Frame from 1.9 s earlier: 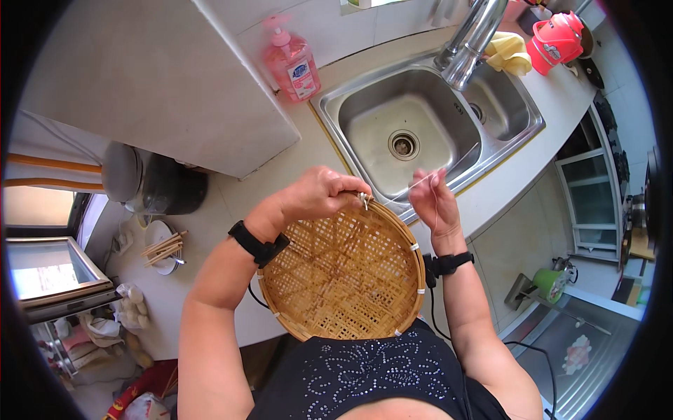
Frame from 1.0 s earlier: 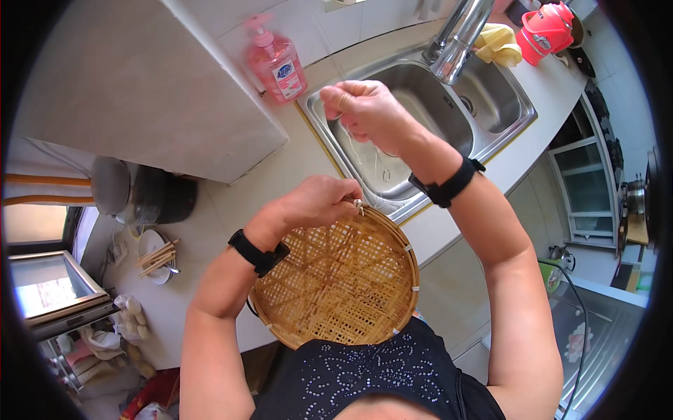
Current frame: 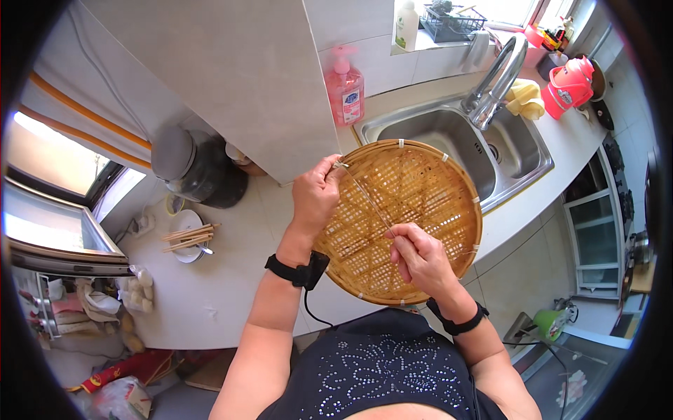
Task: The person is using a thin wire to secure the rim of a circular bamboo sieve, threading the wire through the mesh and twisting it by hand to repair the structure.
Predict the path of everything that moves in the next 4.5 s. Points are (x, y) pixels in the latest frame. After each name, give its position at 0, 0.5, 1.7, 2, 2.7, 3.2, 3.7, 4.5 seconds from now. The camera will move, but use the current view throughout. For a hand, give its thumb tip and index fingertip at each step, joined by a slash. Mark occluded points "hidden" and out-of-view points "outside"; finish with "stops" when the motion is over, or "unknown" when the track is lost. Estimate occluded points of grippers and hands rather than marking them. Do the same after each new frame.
round bamboo sieve: (397, 222) (406, 224) (414, 246) (409, 253) (412, 268) (419, 273) (413, 276) (360, 248)
thin white threading wire: (368, 199) (372, 196) (392, 247) (393, 237) (429, 175) (444, 178) (469, 191) (371, 255)
left hand: (338, 171)/(335, 159) (346, 172)/(343, 160) (374, 190)/(374, 179) (378, 197)/(379, 185) (405, 205)/(412, 193) (413, 207)/(420, 197) (410, 215)/(412, 208) (327, 199)/(326, 196)
right hand: (399, 240)/(390, 240) (391, 221)/(385, 225) (391, 278)/(388, 256) (425, 226)/(436, 192) (436, 144)/(434, 153) (466, 157)/(465, 160) (467, 161)/(464, 165) (386, 274)/(393, 272)

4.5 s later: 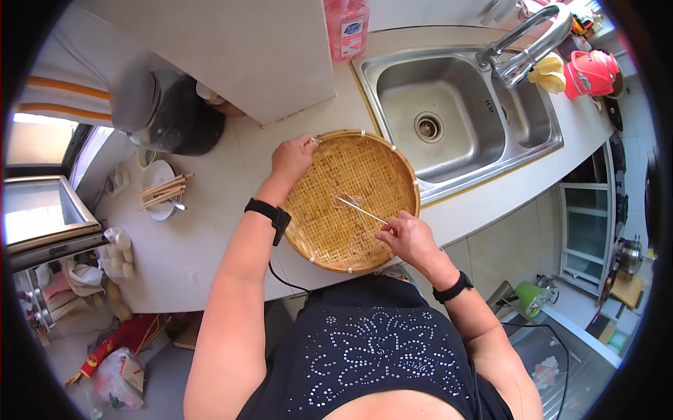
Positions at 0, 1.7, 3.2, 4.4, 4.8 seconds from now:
thin white threading wire: (363, 211) (463, 195) (389, 205) (391, 217) (393, 207)
left hand: (315, 144)/(314, 140) (313, 144)/(313, 139) (371, 204)/(370, 210) (380, 215)/(387, 207) (376, 210)/(377, 207)
right hand: (380, 235)/(387, 232) (579, 241)/(575, 245) (404, 203)/(402, 207) (396, 217)/(393, 226) (413, 210)/(409, 196)

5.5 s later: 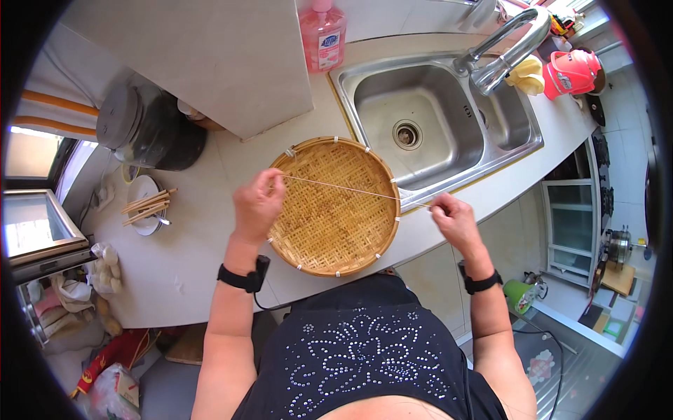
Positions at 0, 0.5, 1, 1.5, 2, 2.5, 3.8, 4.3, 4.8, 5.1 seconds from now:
thin white threading wire: (352, 190) (397, 192) (383, 193) (337, 193) (320, 189) (358, 216) (332, 214) (279, 237) (276, 235) (280, 230)
left hand: (279, 178)/(278, 174) (231, 170)/(231, 170) (339, 204)/(351, 178) (342, 235)/(364, 217) (276, 239)/(281, 232) (349, 219)/(353, 219) (325, 225)/(326, 223) (253, 230)/(254, 232) (269, 239)/(273, 241) (266, 235)/(271, 238)
right hand: (435, 209)/(433, 208) (543, 221)/(542, 221) (432, 209)/(431, 216) (341, 227)/(350, 223) (399, 179)/(389, 173) (371, 216)/(368, 220) (345, 224)/(342, 224) (307, 240)/(303, 243) (282, 236)/(281, 227) (289, 219)/(297, 227)

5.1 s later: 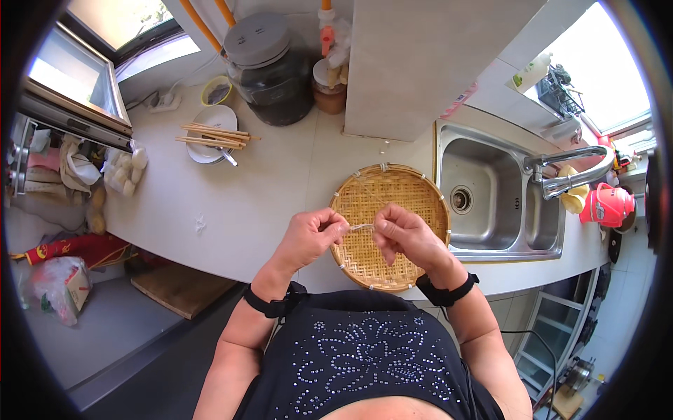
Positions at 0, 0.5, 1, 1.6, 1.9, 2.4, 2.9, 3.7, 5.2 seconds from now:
thin white threading wire: (361, 227) (371, 217) (386, 216) (389, 205) (386, 208) (379, 217) (391, 215) (395, 209) (401, 220)
left hand: (344, 224)/(344, 229) (330, 210)/(328, 217) (349, 231)/(347, 240) (348, 227)/(349, 245) (349, 234)/(347, 252) (342, 227)/(336, 235) (334, 236)/(330, 243) (366, 220)/(367, 217) (393, 206)/(388, 214)
right hand: (378, 222)/(379, 231) (408, 224)/(406, 215) (412, 203)/(408, 208) (412, 194)/(410, 197) (409, 192)/(403, 189) (417, 199)/(402, 198) (439, 184)/(434, 182) (407, 209)/(407, 212) (411, 227)/(408, 217)

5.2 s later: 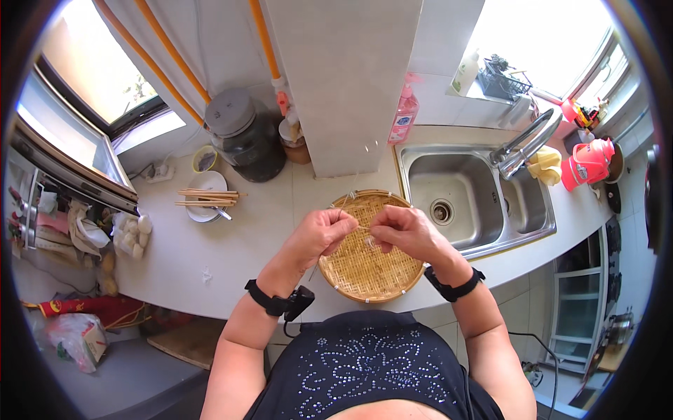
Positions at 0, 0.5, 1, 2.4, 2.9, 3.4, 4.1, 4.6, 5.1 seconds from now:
thin white threading wire: (366, 231) (379, 218) (372, 223) (353, 218) (337, 240) (332, 256) (324, 253) (327, 252) (329, 248)
left hand: (355, 221)/(354, 229) (340, 241)/(341, 254) (343, 248)/(336, 253) (340, 233)/(350, 237) (328, 236)/(336, 236) (319, 265)/(322, 270) (314, 253)/(318, 259) stops
right hand: (375, 234)/(372, 228) (395, 204)/(400, 203) (387, 206)/(382, 195) (377, 200)/(372, 190) (356, 247)/(347, 247) (326, 256)/(320, 259) (329, 257)/(325, 251) (338, 245)/(332, 241) (340, 240)/(336, 231)

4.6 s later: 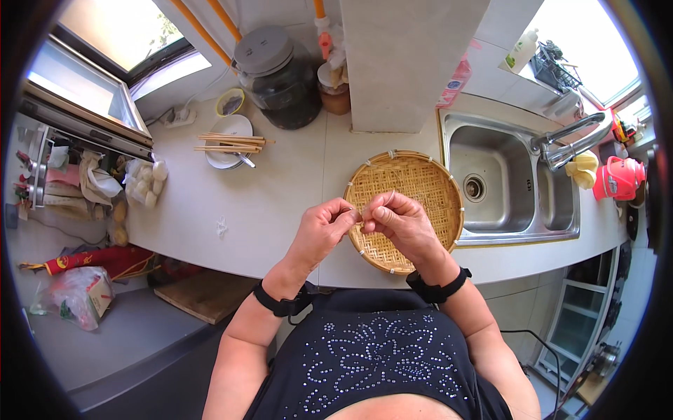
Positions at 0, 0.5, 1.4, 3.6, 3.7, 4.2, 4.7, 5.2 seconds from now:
thin white threading wire: (363, 215) (365, 211) (370, 203) (364, 220) (367, 226) (374, 228) (366, 230) (378, 228)
left hand: (354, 213)/(357, 219) (353, 214)/(356, 222) (362, 203)/(368, 204) (351, 208)/(361, 221) (354, 214)/(360, 232) (370, 229)/(372, 230) (363, 226)/(364, 229) (371, 234)/(373, 236)
right hand: (376, 209)/(370, 203) (379, 204)/(375, 193) (375, 202)/(382, 198) (374, 223)/(372, 223) (378, 225)/(379, 222) (385, 222)/(382, 220) (372, 240)/(374, 237) (381, 229)/(381, 223)

